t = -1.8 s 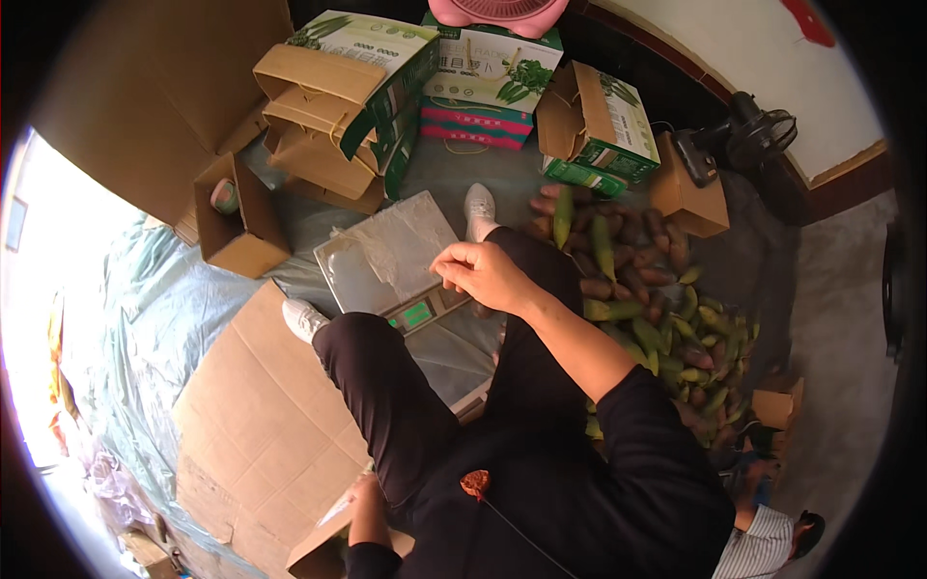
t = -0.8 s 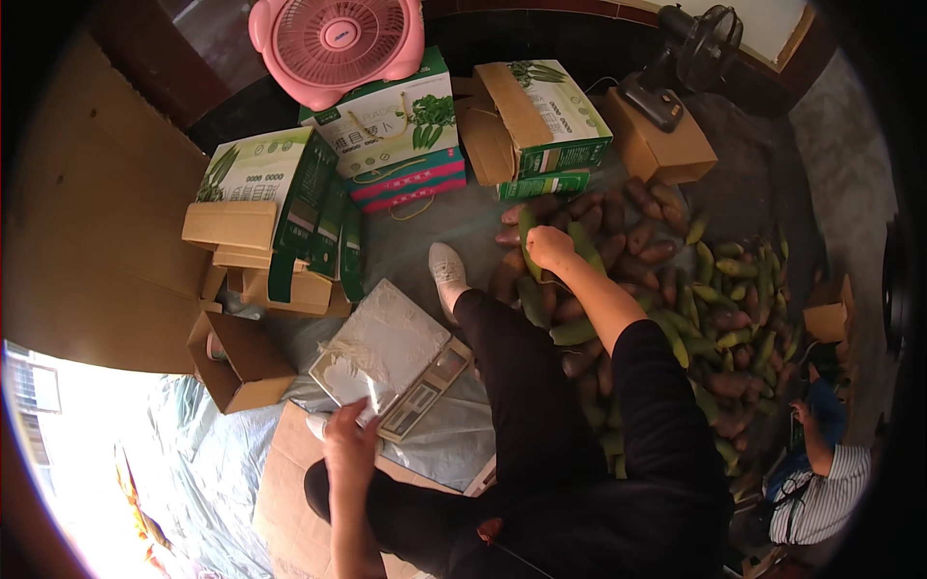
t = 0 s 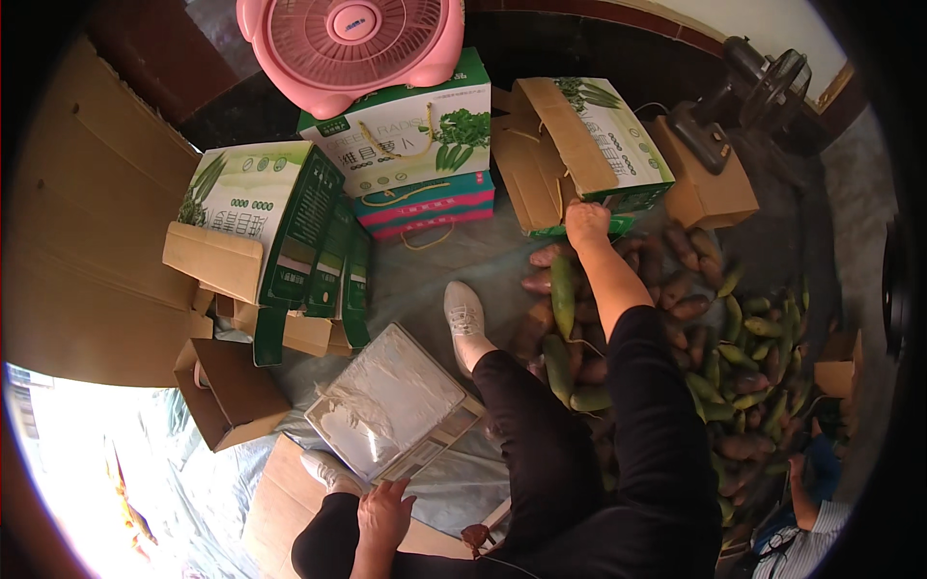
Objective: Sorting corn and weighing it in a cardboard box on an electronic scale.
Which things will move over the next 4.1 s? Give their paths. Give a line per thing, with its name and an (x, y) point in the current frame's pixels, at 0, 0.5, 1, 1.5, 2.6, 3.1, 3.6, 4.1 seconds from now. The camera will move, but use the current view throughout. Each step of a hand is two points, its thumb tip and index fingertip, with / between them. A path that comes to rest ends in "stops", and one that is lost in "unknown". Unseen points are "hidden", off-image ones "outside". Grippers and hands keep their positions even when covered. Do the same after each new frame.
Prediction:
green and white cardboard box with yellow handles: (582, 152) (616, 175) (653, 288) (524, 253) (354, 418) (353, 431) (343, 413) (343, 426)
left hand: (413, 503)/(405, 484) (408, 501)/(402, 485) (385, 510)/(380, 494) outside/(340, 574) (312, 525)/(314, 503) (394, 509)/(356, 487) (344, 492)/(342, 486) (343, 491)/(335, 477)
right hand: (574, 213)/(577, 214) (689, 202)/(699, 211) (765, 192)/(765, 212) unknown

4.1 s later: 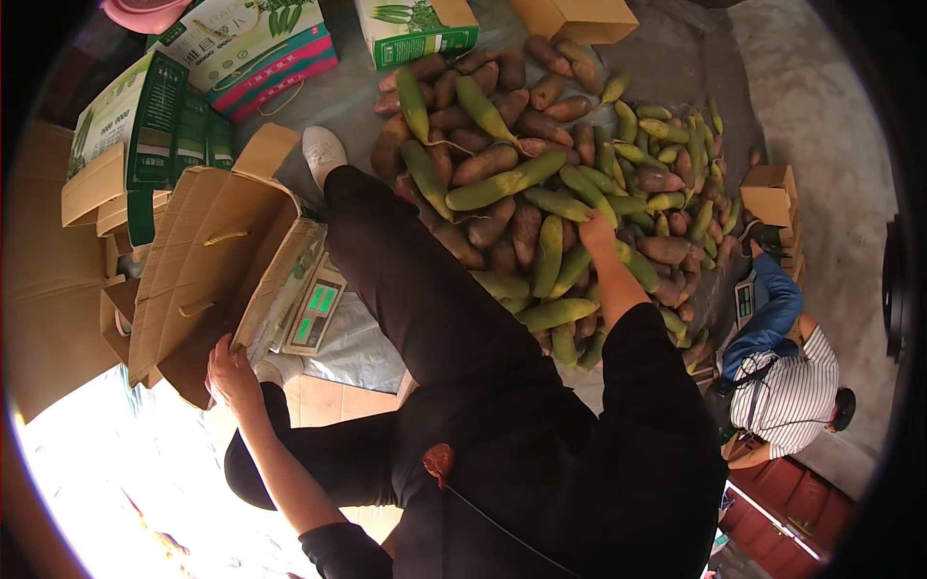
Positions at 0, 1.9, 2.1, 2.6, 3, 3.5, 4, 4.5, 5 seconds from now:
long green radish: (558, 204) (260, 203) (212, 287) hidden hidden hidden hidden hidden hidden
thick green radish: (558, 313) (558, 313) (558, 313) (558, 313) (558, 313) (554, 314) (547, 308) (508, 139) (170, 320)
left hand: (240, 346)/(230, 333) (251, 340)/(247, 340) (250, 338)/(246, 338) (249, 340)/(241, 336) (246, 341)/(237, 337) (246, 341)/(237, 337) (261, 343)/(256, 341) (254, 336)/(251, 335) (250, 337)/(244, 338)
right hand: (586, 224)/(586, 214) (350, 185)/(334, 155) (234, 288)/(231, 258) (296, 206)/(286, 184) (563, 223)/(567, 223) (552, 325)/(540, 305) (555, 321)/(551, 294) (502, 169)/(527, 115) (208, 313)/(174, 284)

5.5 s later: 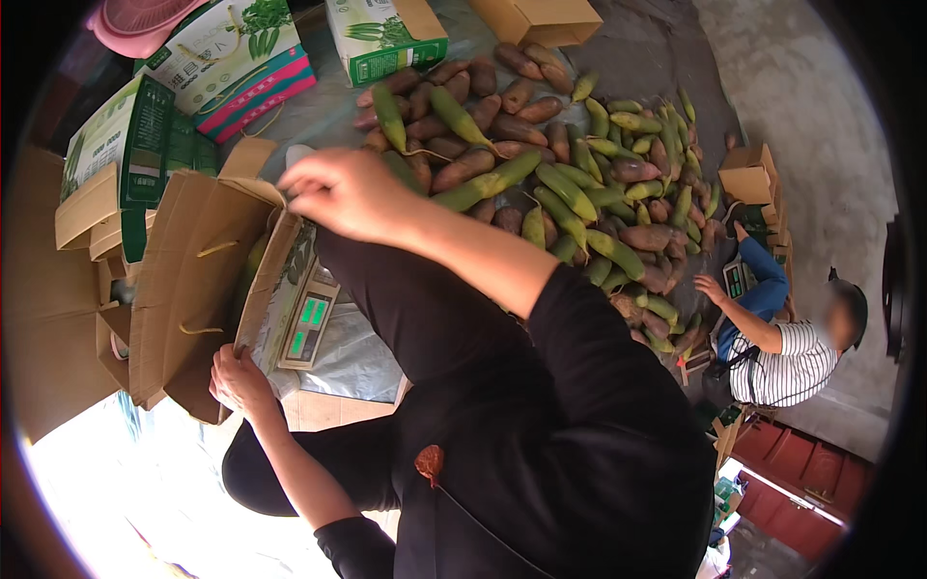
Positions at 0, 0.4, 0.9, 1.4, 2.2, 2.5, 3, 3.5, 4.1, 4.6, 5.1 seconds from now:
long tapered green radish: (562, 217) (562, 217) (549, 207) (553, 198) (222, 257) (229, 252) (243, 278) (243, 278) (243, 278) (243, 278) hidden
green radish with thin root: (568, 193) (568, 193) (568, 193) (568, 193) (568, 193) (568, 193) (568, 193) (568, 193) (564, 209) (520, 172) (219, 170)
right hand: (301, 209)/(295, 186) (547, 203)/(558, 185) (566, 221)/(589, 193) (548, 211)/(555, 212) (238, 281)/(236, 289) (216, 306)/(218, 292) (492, 173)/(490, 169) (588, 266)/(590, 259) (582, 255)/(582, 254) (549, 152)/(555, 144) (225, 112)/(240, 82)

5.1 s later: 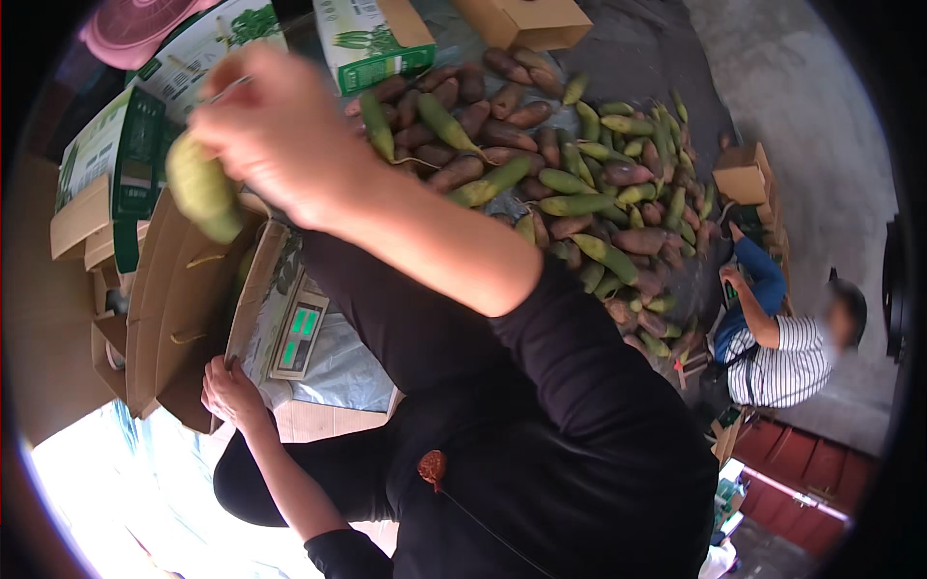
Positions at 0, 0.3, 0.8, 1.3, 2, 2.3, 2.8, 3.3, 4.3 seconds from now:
green and white cardboard box with yellow handles: (210, 297) (208, 300) (203, 305) (215, 290) (209, 296) (208, 303) (204, 298) (195, 326) (206, 303)
green radish with thin root: (203, 185) hidden hidden hidden hidden (244, 261) stops
slender green radish: (579, 294) (579, 294) (581, 298) (583, 301) (584, 290) (577, 291) (507, 177) hidden hidden
right hand: (200, 132)/(216, 100) (143, 266)/(149, 246) (404, 139)/(402, 130) (584, 283)/(587, 279) (577, 318)/(575, 313) (596, 303)/(595, 289) (570, 176)/(575, 141) (157, 318)/(145, 298) (603, 259)/(609, 241)

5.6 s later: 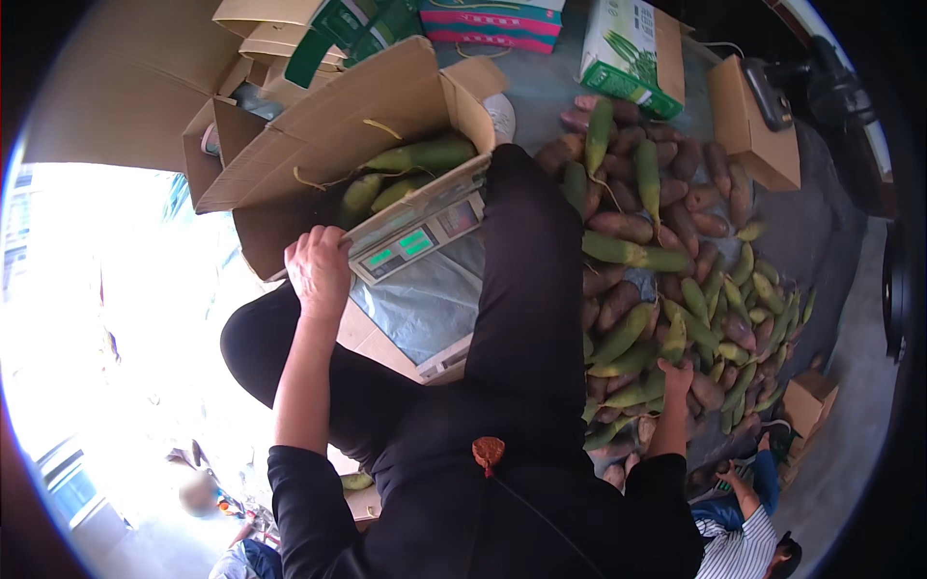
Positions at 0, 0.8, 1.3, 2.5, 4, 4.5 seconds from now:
green and white cardboard box with yellow handles: (352, 162) (332, 178) (354, 167) (354, 164) (342, 171) (339, 176)
green radish with pale tip: (674, 340) (285, 119) hidden hidden hidden hidden
plump green radish: (636, 391) (636, 391) (636, 391) (638, 394) (499, 98) (357, 169)
left hand: (346, 245)/(341, 240) (347, 237)/(345, 238) (341, 235)/(335, 227) (331, 225)/(322, 219) (317, 259)/(306, 238) (317, 260)/(310, 241)
right hand: (662, 362)/(678, 358) (372, 145)/(368, 74) (483, 141)/(491, 98) (621, 392)/(622, 399) (535, 164)/(532, 102) (398, 136)/(386, 91)

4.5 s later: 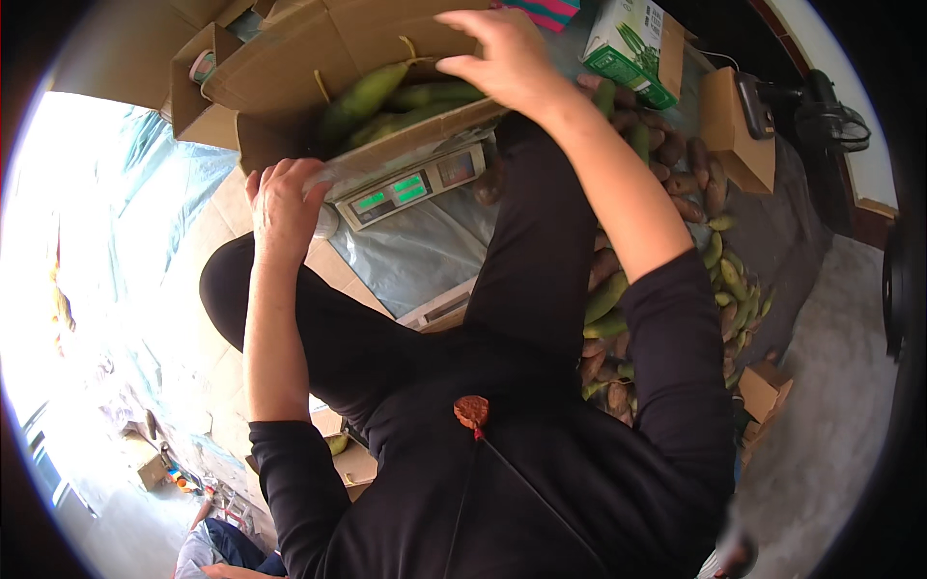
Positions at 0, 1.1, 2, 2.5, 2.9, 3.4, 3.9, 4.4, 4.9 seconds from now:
green and white cardboard box with yellow handles: (362, 98) (379, 90) (353, 93) (352, 99) (351, 99) (350, 102) (365, 88) (362, 89) (371, 101)
green radish with thin root: (605, 297) (605, 297) (605, 297) (605, 297) (605, 297) (605, 297) (577, 289) (571, 281) (571, 281)
yellow-green radish: (666, 299) (666, 299) (666, 299) (666, 299) (666, 299) (664, 303) (615, 238) (600, 246) (600, 246)
left hand: (322, 186)/(316, 165) (305, 167)/(302, 153) (272, 167)/(272, 165) (269, 173)/(272, 173) (266, 173)/(269, 172) (267, 167)/(271, 164) (278, 159)/(280, 156) (273, 160)/(277, 157) (282, 164)/(284, 161)
right hand: (449, 63)/(447, 19) (636, 282)/(633, 286) (623, 267)/(630, 262) (630, 264)/(629, 261) (632, 263)/(630, 262) (634, 269)/(633, 272) (603, 246)/(600, 245) (649, 247)/(655, 240) (654, 280)/(668, 264)

